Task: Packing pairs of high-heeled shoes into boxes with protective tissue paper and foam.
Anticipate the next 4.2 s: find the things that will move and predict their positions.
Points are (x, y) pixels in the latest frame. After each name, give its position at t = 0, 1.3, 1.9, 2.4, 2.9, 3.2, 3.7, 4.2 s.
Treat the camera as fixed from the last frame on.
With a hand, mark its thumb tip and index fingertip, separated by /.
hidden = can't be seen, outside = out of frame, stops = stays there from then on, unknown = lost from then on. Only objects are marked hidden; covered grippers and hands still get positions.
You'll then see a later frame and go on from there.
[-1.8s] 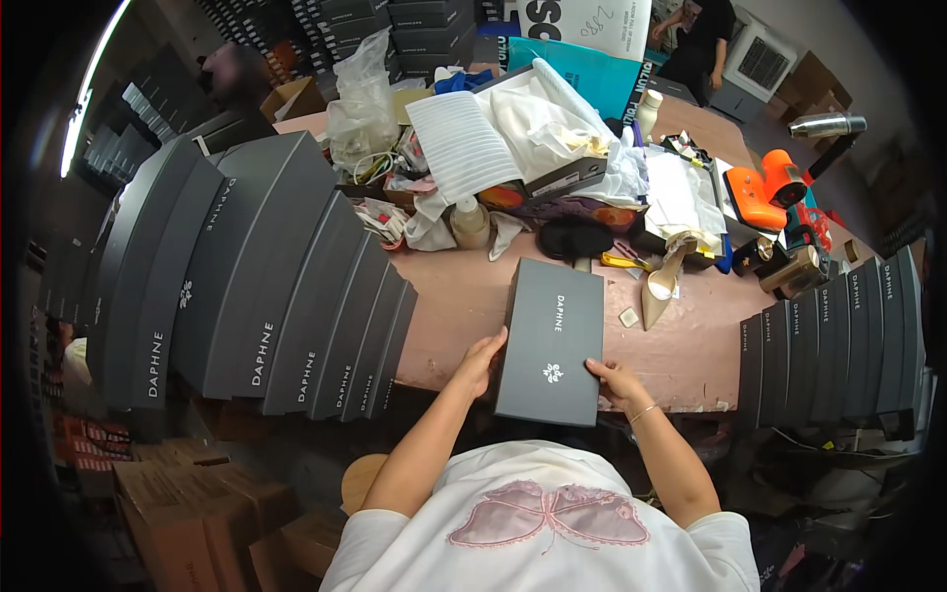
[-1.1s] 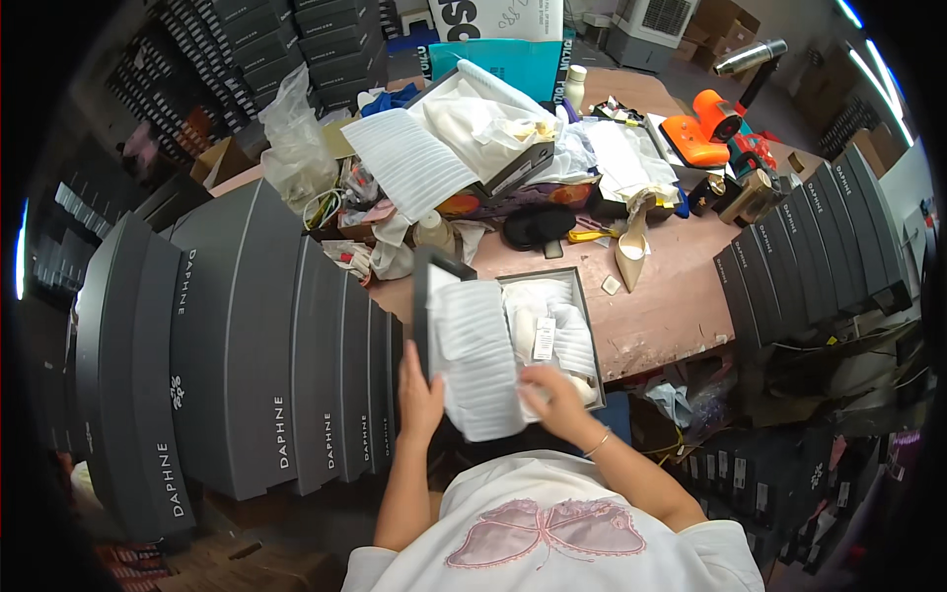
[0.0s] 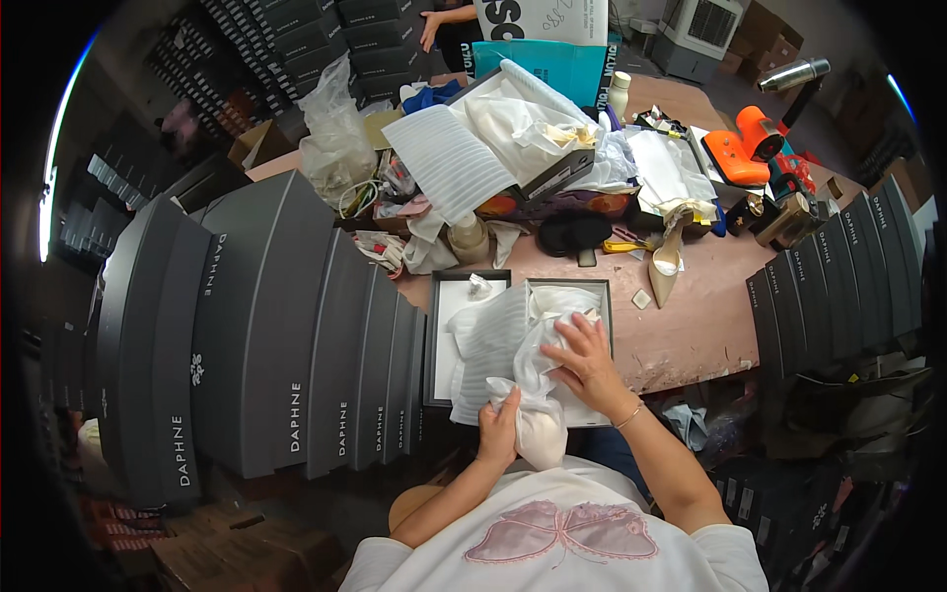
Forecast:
cream satin high-heeled shoe: (540, 414) (546, 421) (524, 425) (542, 415) (530, 415) (496, 402) (522, 414) (517, 402)
white tissue shoe wrap: (542, 370) (450, 322) stops
white toe pad insert: hidden hidden hidden hidden hidden (489, 372) (521, 353) (553, 335)
clear plastic toe shaper: hidden (593, 374) (539, 385) (545, 374) (541, 383) (568, 322) (549, 343) (549, 343)
left hand: (515, 392)/(521, 386) (560, 366)/(579, 395) (488, 391)/(522, 388) (506, 393)/(535, 404) (494, 393)/(527, 394) (471, 372)/(497, 375) (496, 381)/(525, 376) (483, 385)/(516, 378)
right hand: (554, 374)/(553, 350) (602, 393)/(591, 357) (519, 400)/(525, 382) (527, 400)/(533, 377) (513, 414)/(521, 378) (544, 348)/(548, 331) (522, 388)/(520, 380) (480, 390)/(499, 374)

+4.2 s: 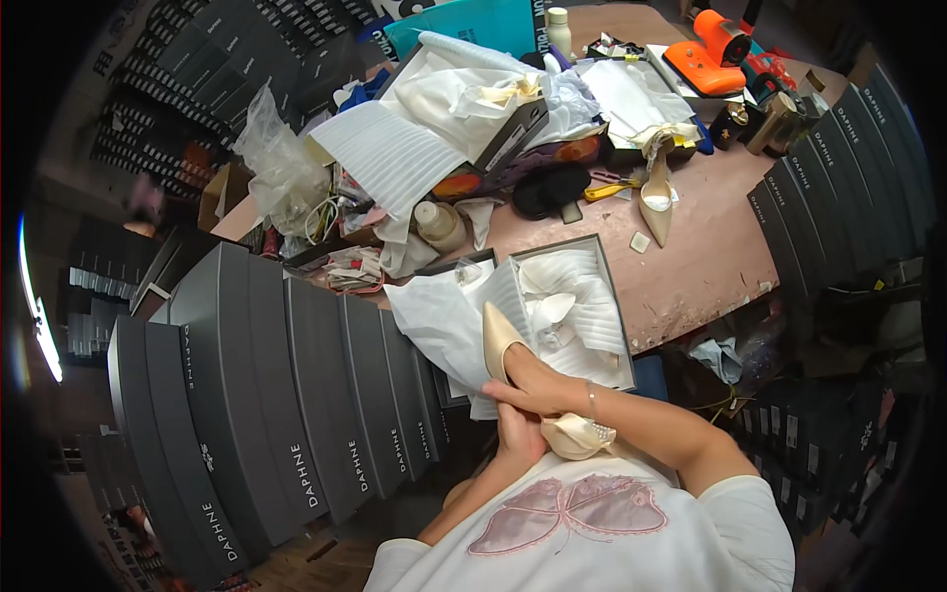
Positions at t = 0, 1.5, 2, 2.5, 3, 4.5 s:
cream satin high-heeled shoe: (530, 388) (548, 410) (555, 416) (516, 395) (523, 391) (515, 392)
white toe pad insert: (552, 309) (552, 309) (552, 309) (552, 309) (569, 332) (504, 371)
left hand: (490, 380)/(525, 362) (494, 344)/(526, 342) (499, 356)/(509, 341) (466, 336)/(507, 324) (490, 367)/(526, 356) (491, 371)/(529, 369)
right hand: (488, 387)/(506, 362) (549, 428)/(539, 412) (504, 371)/(515, 359) (560, 363)/(555, 340) (592, 315)/(582, 320) (559, 314)/(560, 302)

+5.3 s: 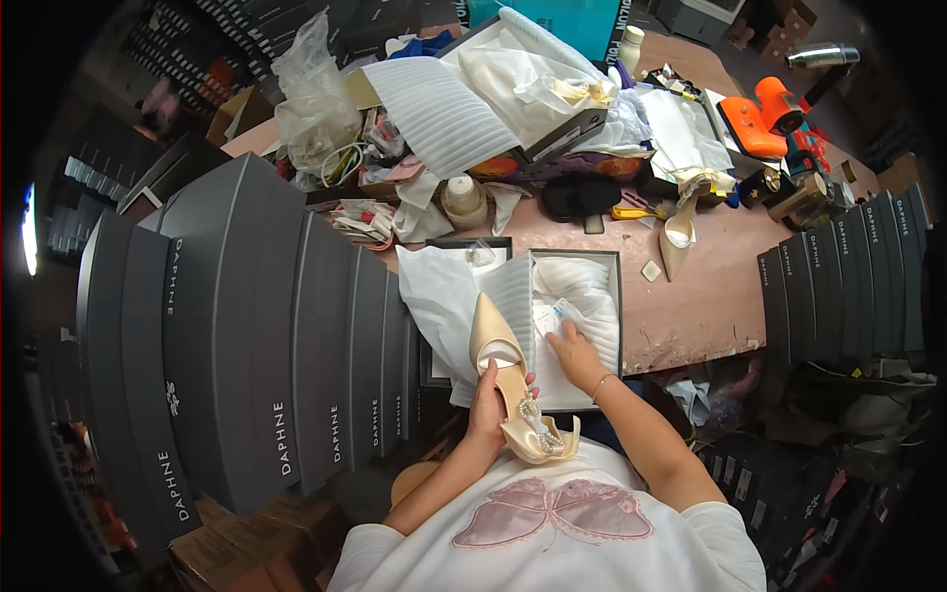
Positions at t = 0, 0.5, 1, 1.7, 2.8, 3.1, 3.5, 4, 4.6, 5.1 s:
cream satin high-heeled shoe: (512, 388) (529, 383) (533, 389) (474, 311) stops
cream satin high-heeled shoe: hidden hidden hidden hidden (553, 297) (578, 275) (569, 276) (595, 245) (670, 249) (555, 375)
white ribbed foam sheet: (559, 303) (559, 303) (559, 303) (583, 299) (652, 319) stops
white tissue shoe wrap: hidden hidden hidden hidden (554, 302) (557, 277) (537, 268) (554, 219) (563, 315) (563, 315)
clear plastic toe shaper: (549, 323) (522, 352) (525, 345) hidden hidden hidden hidden hidden hidden hidden
clear plastic toe shaper: hidden hidden hidden hidden hidden hidden hidden hidden (695, 298) (555, 348)
left hand: (485, 360)/(516, 362) (494, 359)/(523, 349) (507, 361)/(544, 368) (633, 390)/(631, 360) (561, 318)/(563, 306) (465, 296)/(487, 286) (466, 194)/(485, 198) (449, 130)/(475, 137) (566, 310)/(583, 331) (539, 359)/(567, 368)
right hand: (557, 350)/(552, 338) (517, 365)/(526, 338) (519, 361)/(532, 308) (602, 343)/(597, 334) (589, 386)/(592, 349) (574, 386)/(586, 331) (569, 402)/(596, 343) (669, 357)/(670, 319) (714, 336)/(715, 308) (557, 372)/(567, 342)

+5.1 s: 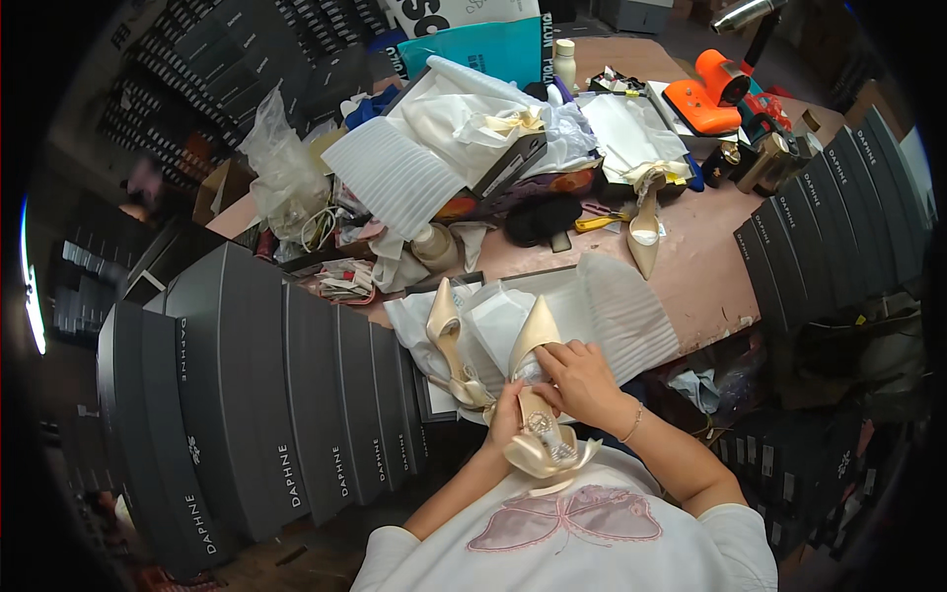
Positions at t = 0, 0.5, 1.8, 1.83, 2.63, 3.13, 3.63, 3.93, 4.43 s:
cream satin high-heeled shoe: (537, 392) (502, 392) (532, 428) (530, 426) (531, 436) (536, 421) (541, 417) (515, 404) (543, 400)
white toe pad insert: hidden (493, 370) hidden hidden hidden hidden hidden hidden (524, 386)
clear plastic toe shaper: (530, 367) (547, 321) (556, 327) (556, 327) (556, 327) (556, 327) (556, 327) (556, 327) hidden
left hand: (519, 380)/(549, 384) (461, 380)/(504, 376) (485, 347)/(503, 348) (481, 348)/(498, 348) (491, 356)/(506, 346) (495, 346)/(508, 336) (489, 390)/(523, 372) (468, 382)/(515, 378) (524, 389)/(542, 379)
right hand: (537, 390)/(542, 360) (546, 339)/(552, 312) (478, 408)/(495, 393) (478, 410)/(496, 397) (527, 443)/(516, 418) (492, 380)/(510, 376) (503, 382)/(514, 374) (567, 317)/(568, 307) (537, 379)/(537, 367)

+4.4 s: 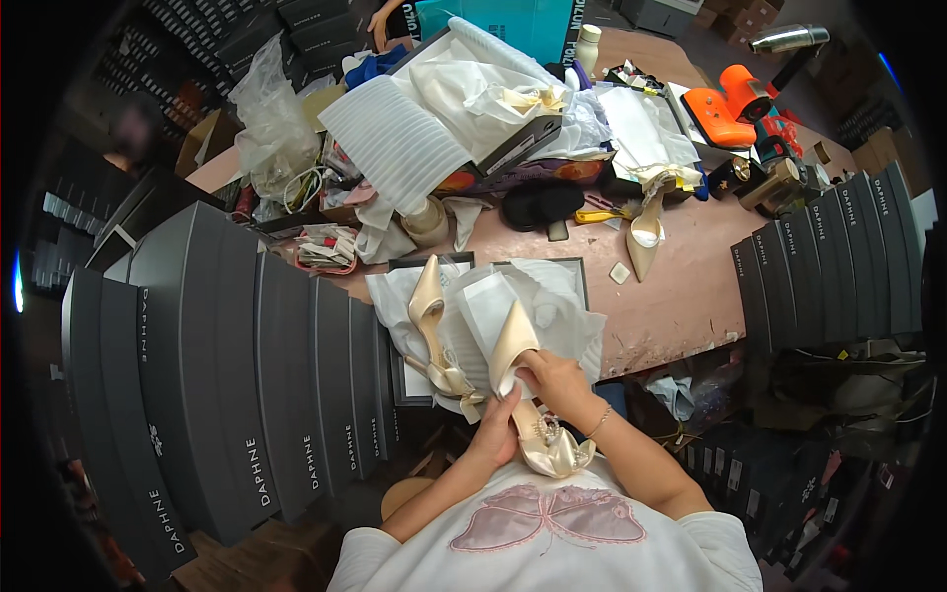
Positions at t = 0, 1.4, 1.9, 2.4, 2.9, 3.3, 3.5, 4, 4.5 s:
cream satin high-heeled shoe: (432, 333) (432, 333) (432, 333) (432, 333) (432, 333) (432, 333) (432, 333) (435, 341) (479, 332)
cream satin high-heeled shoe: (525, 397) (520, 387) (514, 396) (519, 402) (528, 410) (519, 384) (524, 363) (559, 337) (547, 311)
clear plastic toe shaper: hidden (509, 361) (514, 362) (513, 371) (534, 373) (531, 341) (526, 326) hidden hidden
left hand: (507, 384)/(525, 374) (486, 360)/(520, 356) (503, 375)/(515, 375) (504, 381)/(514, 381) (523, 378)/(510, 350) (524, 344)/(517, 317) (510, 334)/(505, 314) (423, 351)/(436, 339) (478, 360)/(485, 342)
right hand: (521, 375)/(522, 362) (524, 379)/(514, 345) (519, 382)/(520, 358) (523, 372)/(530, 348) (540, 382)/(545, 332) (541, 356)/(542, 312) (539, 389)/(520, 356) (546, 357)/(542, 336) (539, 370)/(536, 365)

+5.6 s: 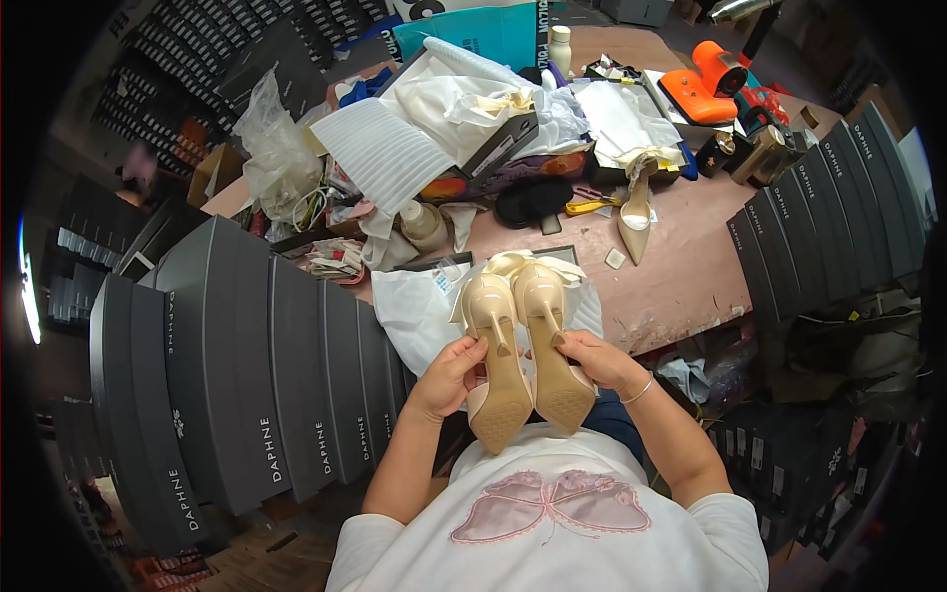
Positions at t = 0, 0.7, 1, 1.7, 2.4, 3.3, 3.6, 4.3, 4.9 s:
cream satin high-heeled shoe: (497, 358) (505, 335) (530, 339) (525, 376) (500, 374) (472, 371) (584, 319) (516, 331) (647, 315)
cream satin high-heeled shoe: (552, 348) (621, 286) (625, 301) stops
white tissue shoe wrap: (494, 301) (494, 301) (494, 301) (494, 301) (494, 301) (494, 301) (507, 312) (523, 261) (512, 177)
left hand: (483, 339)/(506, 341) (518, 359)/(519, 350) (487, 352)/(483, 329) (423, 348)/(434, 335) (453, 331)/(459, 316) (425, 337)/(441, 328) (470, 299)/(465, 287) (513, 319)/(514, 298) (514, 215)/(511, 228)
right hand: (556, 335)/(536, 357) (619, 288)/(627, 272) (563, 317)/(541, 304) (619, 328)/(582, 330) (538, 458)/(523, 425) (507, 450)/(489, 406) (631, 368)/(605, 344) (543, 426)/(578, 371) (700, 395)/(667, 350)

